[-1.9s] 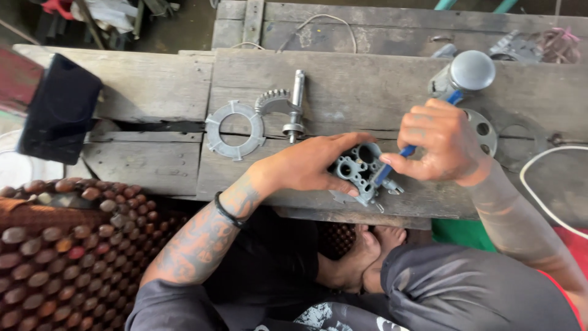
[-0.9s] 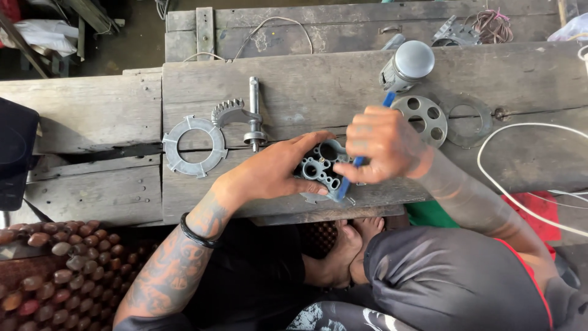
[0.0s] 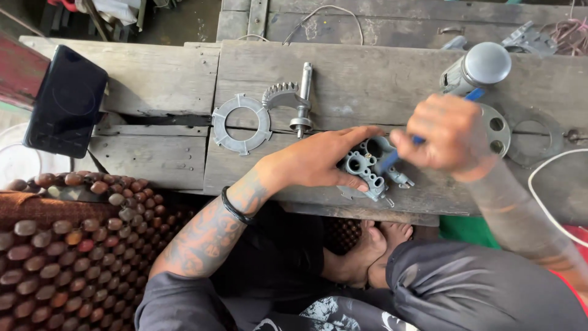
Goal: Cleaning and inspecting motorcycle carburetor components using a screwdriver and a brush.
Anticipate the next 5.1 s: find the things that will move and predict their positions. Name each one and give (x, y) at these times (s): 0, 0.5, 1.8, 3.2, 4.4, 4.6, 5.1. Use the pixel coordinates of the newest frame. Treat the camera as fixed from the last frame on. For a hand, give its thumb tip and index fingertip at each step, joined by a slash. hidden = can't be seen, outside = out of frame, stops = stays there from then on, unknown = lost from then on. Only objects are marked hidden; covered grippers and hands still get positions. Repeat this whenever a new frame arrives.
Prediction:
blue-handled brush: (424, 134) (419, 147) (438, 138) (429, 145) (431, 133) (424, 149) (445, 131)
right hand: (393, 136)/(421, 144) (388, 145)/(418, 149) (406, 130)/(432, 142) (396, 138)/(426, 150) (394, 136)/(423, 147) (395, 137)/(426, 150) (402, 130)/(433, 139)

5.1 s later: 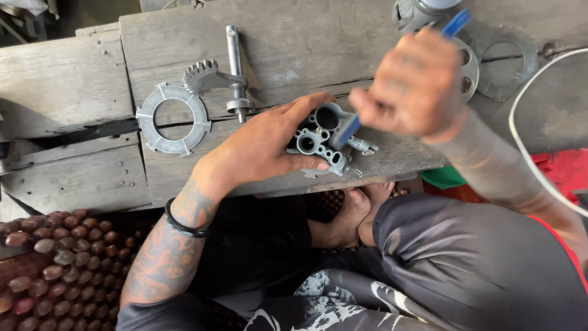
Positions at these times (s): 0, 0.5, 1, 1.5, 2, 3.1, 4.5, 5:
blue-handled brush: (398, 83) (387, 80) (406, 75) (387, 89) (383, 94) (393, 92) (384, 101) (391, 83)
left hand: (329, 170)/(331, 99) (328, 170)/(329, 98) (329, 140)/(320, 130) (328, 133)/(325, 130) (327, 130)/(316, 127) (325, 131)/(315, 127) (326, 138)/(324, 127) (325, 130)/(323, 125)
right hand: (348, 92)/(388, 94) (337, 87)/(375, 89) (376, 72)/(398, 79) (348, 90)/(374, 96) (344, 96)/(372, 99) (352, 93)/(378, 100) (348, 97)/(375, 101) (351, 86)/(378, 90)

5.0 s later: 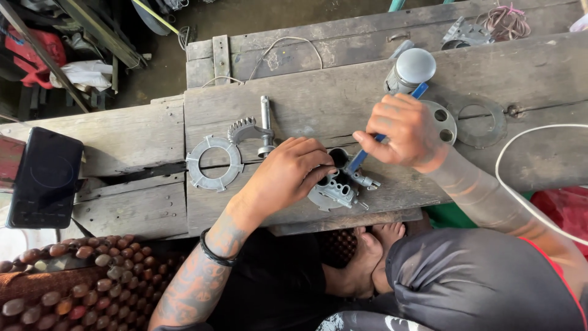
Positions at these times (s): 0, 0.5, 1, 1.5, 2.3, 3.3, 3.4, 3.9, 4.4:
blue-handled brush: (383, 133) (373, 143) (380, 140) (381, 130) (373, 138) (385, 124) (375, 139) (376, 138) (387, 122)
left hand: (334, 168)/(332, 164) (332, 168)/(331, 165) (331, 170)/(329, 165) (314, 168)/(314, 164) (306, 174)/(308, 167) (308, 177)/(309, 168) (308, 176)/(308, 169) (306, 174)/(305, 169) (307, 170)/(306, 167)

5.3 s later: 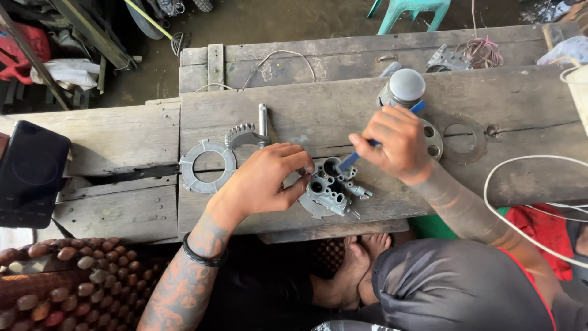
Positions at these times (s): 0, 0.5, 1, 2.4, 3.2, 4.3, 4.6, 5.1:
blue-handled brush: (378, 139) (372, 144) (370, 156) (381, 141) (378, 139) (386, 144) (384, 147) (381, 145)
left hand: (308, 179)/(308, 175) (311, 184)/(310, 179) (312, 186)/(310, 181) (310, 186)/(305, 180) (308, 183)/(305, 177) (315, 193)/(316, 189) (317, 201)/(315, 192) (315, 199)/(318, 192)
right hand: (348, 141)/(368, 149) (344, 147)/(364, 154) (342, 153)/(362, 161) (353, 144)/(371, 150) (347, 143)/(367, 151) (355, 149)/(376, 160) (356, 148)/(376, 157) (352, 147)/(373, 157)

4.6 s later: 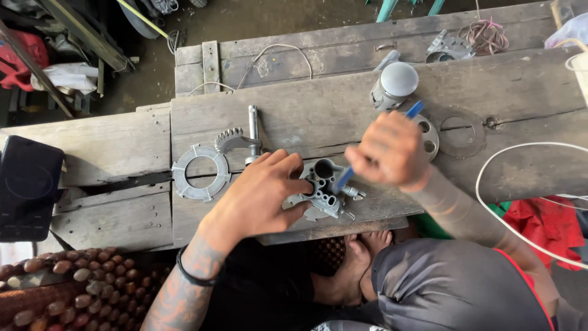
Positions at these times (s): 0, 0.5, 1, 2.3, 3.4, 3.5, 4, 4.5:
blue-handled brush: (375, 149) (371, 147) (364, 152) (362, 167) (369, 160) (361, 167) (363, 168) (369, 156)
left hand: (308, 206)/(305, 197) (306, 204)/(309, 196) (307, 206)/(305, 198) (307, 204)/(310, 178) (295, 193)/(304, 179) stops
right hand: (345, 151)/(367, 159) (341, 150)/(364, 158) (338, 156)/(359, 163) (337, 160)/(360, 170) (344, 159)/(364, 166) (336, 166)/(356, 172) (339, 160)/(359, 170) (342, 152)/(362, 161)

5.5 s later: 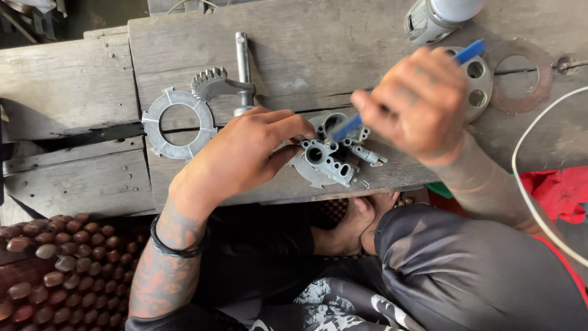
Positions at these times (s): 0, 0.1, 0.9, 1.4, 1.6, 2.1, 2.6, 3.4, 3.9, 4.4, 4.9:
blue-handled brush: (404, 92) (392, 106) (412, 107) (402, 108) (396, 111) (405, 103) (421, 88) (394, 116) (415, 96) (419, 95) (399, 113)
left hand: (294, 149)/(309, 137) (295, 150)/(308, 138) (327, 148)/(333, 144) (325, 142)/(322, 143) (325, 139)/(320, 139) (333, 143)/(323, 141) (328, 148)/(328, 143) (332, 144)/(324, 140) (331, 151)/(331, 139) (328, 148)/(332, 142) (329, 147)/(326, 139)
right hand: (353, 97)/(383, 102) (351, 108)/(381, 108) (376, 118)/(398, 111) (365, 110)/(388, 112) (358, 115)/(383, 115) (361, 106)/(392, 111) (377, 93)/(402, 104) (361, 104)/(390, 116) (371, 95)/(400, 107) (376, 92)/(402, 108) (363, 104)/(392, 116)

